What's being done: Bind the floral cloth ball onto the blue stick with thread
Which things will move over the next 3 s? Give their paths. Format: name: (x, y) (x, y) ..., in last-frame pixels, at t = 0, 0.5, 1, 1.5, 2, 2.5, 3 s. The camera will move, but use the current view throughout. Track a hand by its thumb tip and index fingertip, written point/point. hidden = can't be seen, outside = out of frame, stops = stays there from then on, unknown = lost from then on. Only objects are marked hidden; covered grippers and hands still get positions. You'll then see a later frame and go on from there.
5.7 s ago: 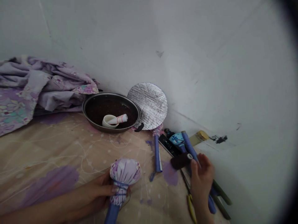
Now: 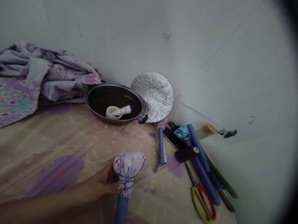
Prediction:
thin dark thread: hidden hidden hidden hidden (132, 190) (132, 186) (134, 178)
left hand: (119, 186)/(130, 159) (122, 187)/(132, 160) (121, 187)/(132, 160) (117, 188)/(128, 152) stops

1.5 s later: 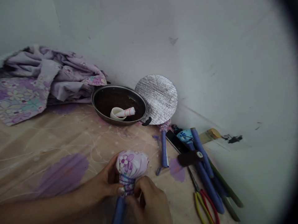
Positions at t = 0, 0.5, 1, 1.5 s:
thin dark thread: hidden (135, 192) (135, 188) (137, 180)
right hand: (130, 197)/(131, 195) (132, 199)/(135, 197) (131, 192)/(135, 196) (136, 182)/(137, 193)

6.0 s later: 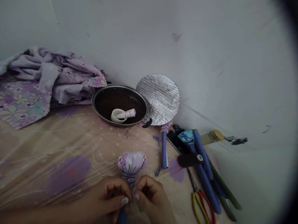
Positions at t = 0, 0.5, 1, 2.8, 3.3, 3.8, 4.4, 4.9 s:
thin dark thread: (133, 196) (130, 195) (130, 195) (140, 185) (139, 190) hidden hidden hidden
left hand: (131, 203)/(125, 206) (132, 202)/(124, 204) (132, 201)/(122, 205) (118, 214)/outside unknown
right hand: (132, 194)/(139, 199) (129, 190)/(135, 198) (128, 192)/(136, 200) (147, 180)/(146, 188) (146, 184)/(145, 191) (151, 176)/(149, 186) (139, 203)/(139, 206) (145, 186)/(145, 193)

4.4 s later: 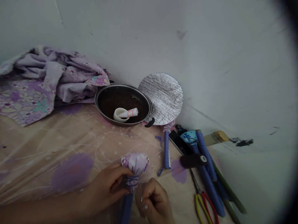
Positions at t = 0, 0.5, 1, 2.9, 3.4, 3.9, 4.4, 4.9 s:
thin dark thread: hidden hidden (141, 180) hidden hidden (145, 201) (140, 187) (138, 182)
left hand: (125, 189)/(130, 180) (123, 183)/(126, 189) (125, 182)/(123, 190) (128, 183)/(135, 157) (131, 182)/(136, 157) (131, 179)/(136, 151) (133, 157)/(134, 147) (131, 175)/(135, 149)
right hand: (142, 202)/(142, 205) (148, 186)/(147, 193) (149, 182)/(147, 189) (157, 179)/(152, 189) (135, 170)/(144, 183) (170, 191)/(168, 197) (157, 208)/(150, 207) (140, 185)/(137, 182)

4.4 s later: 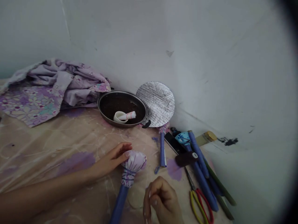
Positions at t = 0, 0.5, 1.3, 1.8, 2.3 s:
left hand: (131, 154)/(132, 147) (130, 172)/(133, 150) (125, 164)/(135, 165) (128, 172)/(133, 156) (126, 166)/(131, 155)
right hand: (153, 194)/(148, 198) (138, 181)/(135, 181) unknown

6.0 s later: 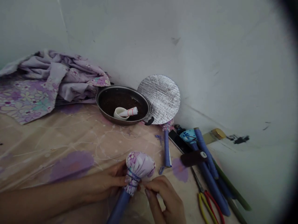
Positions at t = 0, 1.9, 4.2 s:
left hand: (133, 182)/(141, 164) (130, 188)/(140, 162) (130, 186)/(137, 172)

